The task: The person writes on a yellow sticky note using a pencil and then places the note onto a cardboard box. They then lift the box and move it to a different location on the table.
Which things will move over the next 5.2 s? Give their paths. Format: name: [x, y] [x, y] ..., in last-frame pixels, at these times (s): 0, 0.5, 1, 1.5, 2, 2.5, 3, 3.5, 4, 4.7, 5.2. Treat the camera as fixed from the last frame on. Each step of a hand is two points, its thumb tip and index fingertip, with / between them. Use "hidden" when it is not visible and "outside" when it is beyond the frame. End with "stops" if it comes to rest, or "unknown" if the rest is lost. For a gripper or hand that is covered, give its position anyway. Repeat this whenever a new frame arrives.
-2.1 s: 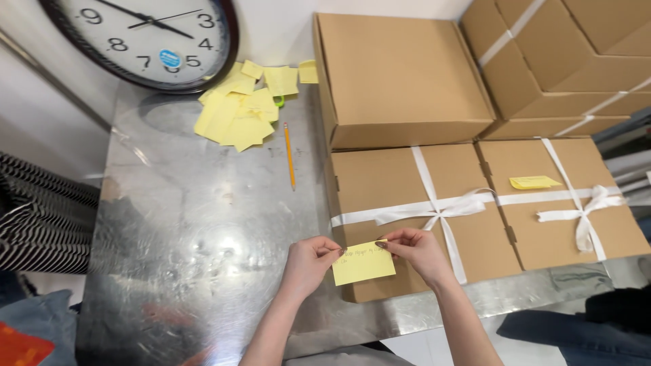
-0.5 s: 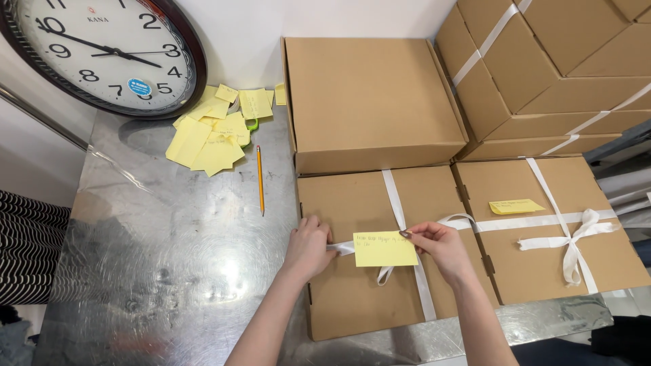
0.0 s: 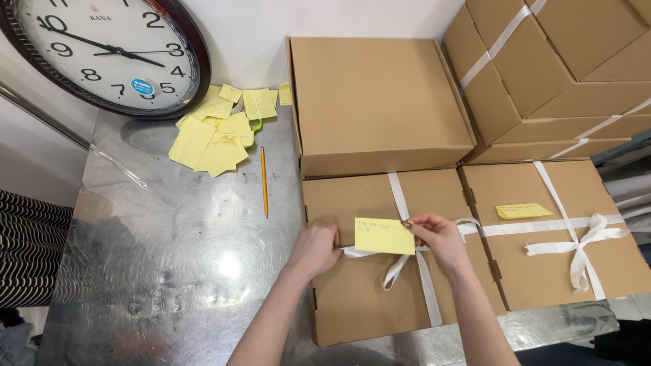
yellow sticky note with handwriting: [384, 236] [369, 217] [359, 223] [356, 228] [355, 232] [352, 234] [351, 235] [351, 233] [343, 237] stops
left hand: [340, 252]/[334, 246] [346, 245]/[340, 249] [347, 242]/[343, 249] [348, 245]/[348, 247] [347, 245]/[346, 246] [336, 245]/[334, 232] [345, 254]/[340, 232] [341, 254]/[338, 231] [339, 256]/[330, 234] stops
right hand: [407, 227]/[407, 222] [387, 206]/[389, 201] [378, 211]/[377, 206] [372, 217]/[371, 211] [373, 225]/[370, 221] [371, 225]/[371, 226] [371, 227]/[372, 225] [350, 250]/[345, 228] [356, 249]/[361, 225] [355, 250]/[359, 227] [338, 253]/[345, 227]

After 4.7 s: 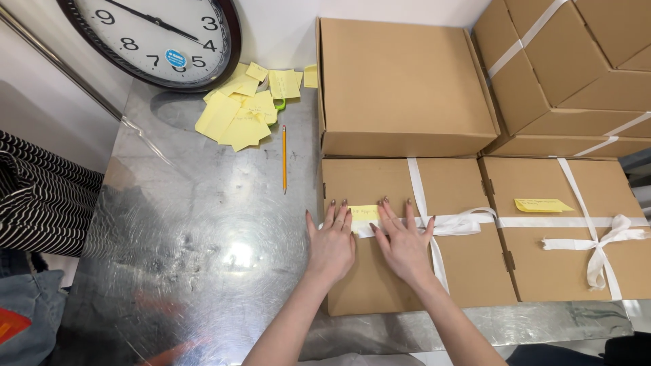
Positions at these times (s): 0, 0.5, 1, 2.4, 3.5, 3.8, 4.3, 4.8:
yellow sticky note with handwriting: [362, 217] [367, 217] [362, 217] [365, 219] [324, 244] [318, 290] outside outside
cardboard box with white ribbon bow: [415, 232] [415, 232] [415, 232] [415, 232] [372, 256] [369, 304] outside outside
left hand: [350, 233]/[349, 212] [350, 235]/[349, 214] [346, 235]/[347, 214] [342, 255]/[314, 231] [296, 303]/[285, 278] [280, 356]/[274, 323] outside outside
right hand: [373, 227]/[378, 207] [357, 229]/[365, 206] [375, 227]/[381, 207] [471, 243]/[486, 231] [459, 278]/[451, 268] [465, 340]/[455, 319] outside outside

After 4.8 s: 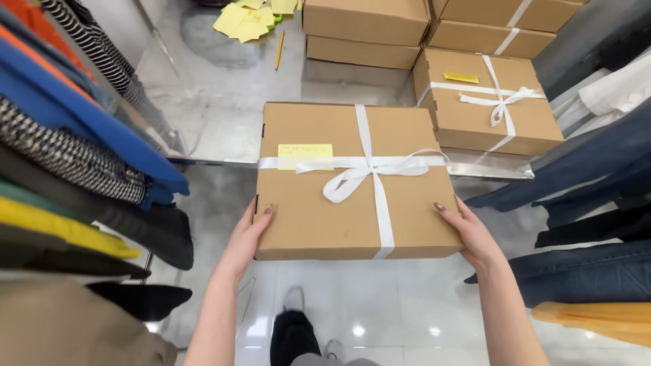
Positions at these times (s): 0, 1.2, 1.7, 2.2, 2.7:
yellow sticky note with handwriting: [305, 157] [503, 252] [603, 175] [537, 44] [494, 51]
cardboard box with white ribbon bow: [356, 174] [563, 284] outside [574, 66] [525, 67]
left hand: [285, 201]/[265, 190] [527, 338]/[454, 285] outside/[558, 207] [542, 60]/[490, 71] [489, 74]/[455, 77]
right hand: [431, 205]/[444, 186] outside outside [640, 87]/[637, 89] [586, 83]/[588, 85]

